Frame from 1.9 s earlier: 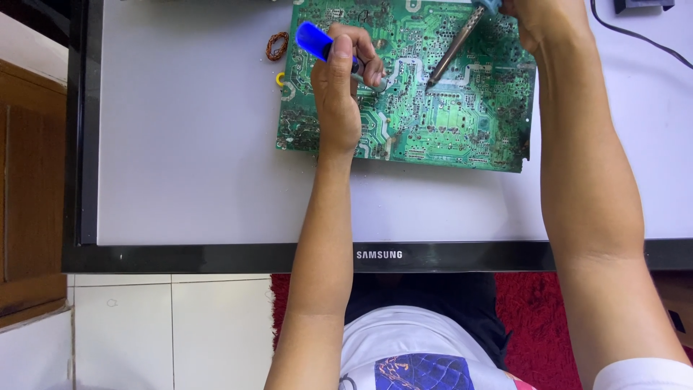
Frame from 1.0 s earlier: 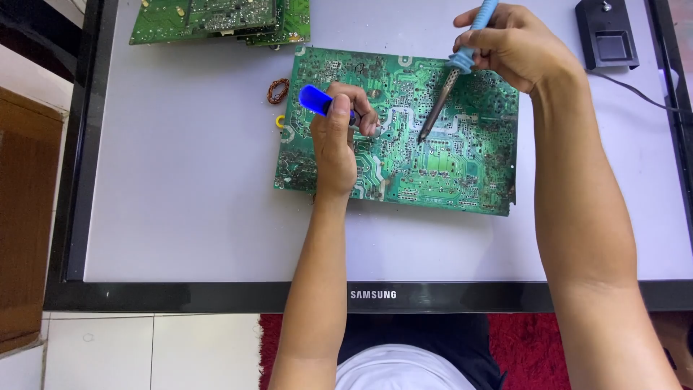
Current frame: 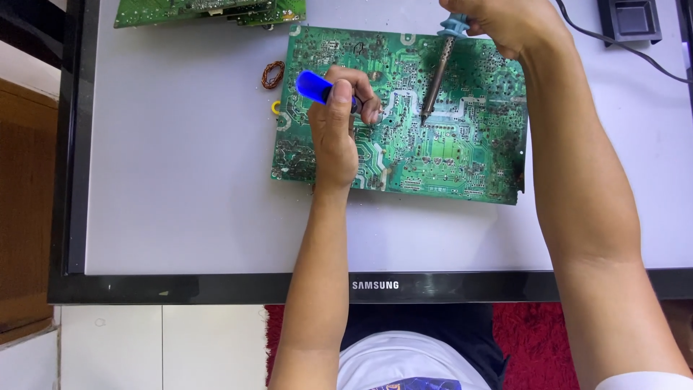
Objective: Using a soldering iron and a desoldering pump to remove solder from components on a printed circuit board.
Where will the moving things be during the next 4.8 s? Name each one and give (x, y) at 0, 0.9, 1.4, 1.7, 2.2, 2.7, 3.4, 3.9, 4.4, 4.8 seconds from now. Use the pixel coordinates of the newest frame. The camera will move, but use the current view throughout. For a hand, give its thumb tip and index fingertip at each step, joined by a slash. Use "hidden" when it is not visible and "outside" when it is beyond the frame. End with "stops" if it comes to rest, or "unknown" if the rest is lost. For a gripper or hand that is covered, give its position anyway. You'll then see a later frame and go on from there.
light blue soldering iron: (454, 29) (474, 35) (486, 44) (489, 46) (502, 56) (506, 62) (510, 64) (531, 58) (527, 60) (523, 62)
blue and silver desoldering pump: (342, 99) (341, 98) (342, 99) (341, 100) (342, 95) (377, 83) (392, 89) (410, 94) (430, 86) (349, 96)
left hand: (347, 87)/(369, 98) (347, 88)/(369, 98) (348, 88)/(370, 98) (348, 88)/(368, 99) (334, 76)/(361, 86) (379, 66)/(401, 76) (396, 73)/(417, 82) (416, 77)/(433, 86) (463, 92)/(458, 81) (324, 94)/(366, 99)
right hand: (447, 6)/(456, 4) (481, 15)/(500, 17) (489, 15)/(503, 10) (494, 20)/(505, 18) (513, 28)/(524, 20) (520, 34)/(532, 31) (521, 46)/(536, 32) (547, 36)/(560, 33) unknown

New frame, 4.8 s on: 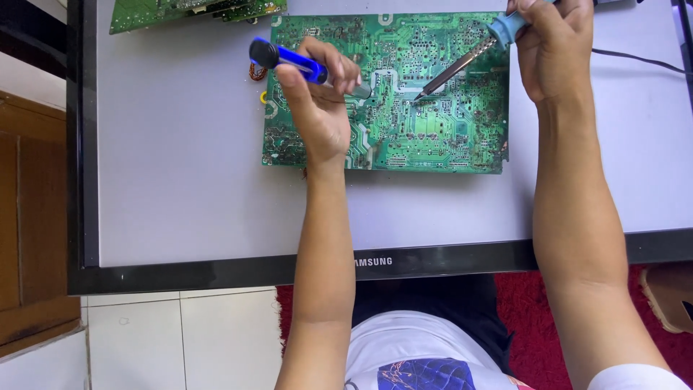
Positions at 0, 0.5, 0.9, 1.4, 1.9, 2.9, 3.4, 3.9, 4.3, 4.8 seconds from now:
light blue soldering iron: (501, 31) (503, 35) (509, 40) (503, 43) (500, 39) (499, 35) (489, 40) (469, 52) (469, 53) (493, 31)
blue and silver desoldering pump: (318, 73) (317, 70) (317, 72) (289, 75) (287, 74) (292, 74) stops
left hand: (291, 71)/(337, 76) (319, 60)/(348, 72) (319, 57)/(341, 66) (251, 50)/(289, 66) (260, 52)/(294, 66) (266, 51)/(299, 65) (269, 52)/(302, 64) stops
right hand: (519, 6)/outside (524, 9)/outside (533, 15)/(552, 7) (521, 16)/(542, 8) (519, 4)/outside outside (500, 17)/outside (473, 39)/(501, 18) (474, 34)/(500, 13) outside

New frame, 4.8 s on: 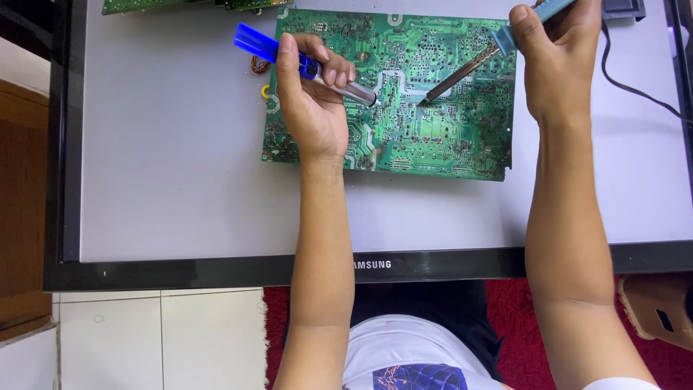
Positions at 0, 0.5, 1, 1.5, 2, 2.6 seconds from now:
light blue soldering iron: (505, 40) (490, 31) (484, 28) (488, 28) (493, 35) (512, 41)
right hand: (519, 9)/outside outside/(517, 11) (486, 10)/(510, 10) (494, 16)/(523, 12) (502, 9)/outside (535, 16)/(555, 19)

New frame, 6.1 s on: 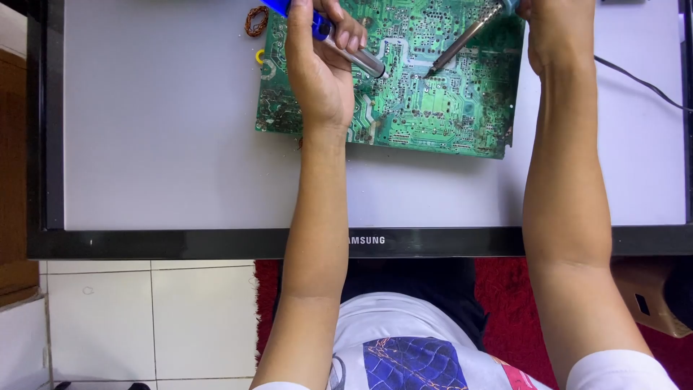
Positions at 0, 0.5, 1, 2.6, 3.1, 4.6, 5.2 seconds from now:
light blue soldering iron: (502, 5) outside outside outside (542, 44) (543, 50) (528, 40)
blue and silver desoldering pump: (323, 29) (324, 26) (321, 30) (312, 29) (310, 31) (308, 32) (317, 33)
left hand: (306, 6)/(335, 26) (305, 1)/(339, 20) (298, 3)/(333, 22) (289, 2)/(324, 20) (289, 2)/(325, 22) (285, 4)/(321, 24) (295, 5)/(330, 25)
right hand: outside outside outside outside (577, 20)/(599, 16) (583, 18)/(610, 19) (558, 4)/outside

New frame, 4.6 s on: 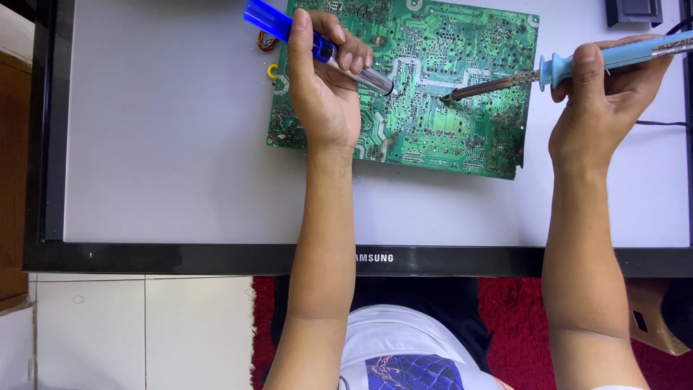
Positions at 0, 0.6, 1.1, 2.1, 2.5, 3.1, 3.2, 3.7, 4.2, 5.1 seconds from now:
light blue soldering iron: (550, 73) (537, 63) (509, 47) (539, 47) (540, 47) (544, 55) (543, 56) (542, 63) (541, 68) (521, 73)
blue and silver desoldering pump: (324, 50) (333, 51) (337, 51) (338, 51) (334, 51) (332, 50) (332, 51) (334, 49) stops
left hand: (303, 22)/(337, 42) (312, 24)/(346, 44) (319, 25)/(351, 46) (320, 23)/(351, 44) (316, 23)/(348, 46) (312, 24)/(346, 44) (314, 23)/(347, 44) (314, 23)/(348, 43) (322, 21)/(352, 44) (315, 23)/(348, 43)
right hand: (591, 44)/(617, 45) (568, 30)/(622, 12) (526, 7)/outside (572, 12)/(588, 15) (575, 10)/(592, 16) (571, 39)/(585, 28) (570, 42)/(587, 27) (576, 55)/(592, 38) (584, 58)/(592, 50) (547, 61)/(554, 50)

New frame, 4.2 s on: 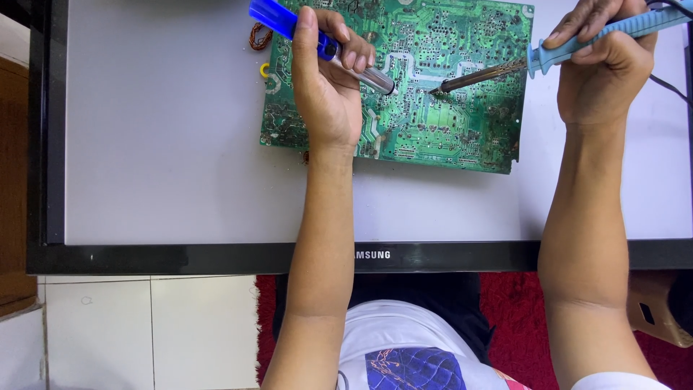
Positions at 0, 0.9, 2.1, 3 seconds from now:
light blue soldering iron: (537, 60) (515, 65) (578, 57) (531, 19)
blue and silver desoldering pump: (327, 47) (327, 50) (435, 35) (241, 73)
left hand: (308, 20)/(341, 41) (301, 22)/(336, 41) (491, 59)/(467, 38) (233, 27)/(242, 24)
right hand: (581, 48)/(589, 40) (541, 53)/(548, 42) (623, 37)/(646, 33) (576, 7)/(559, 10)

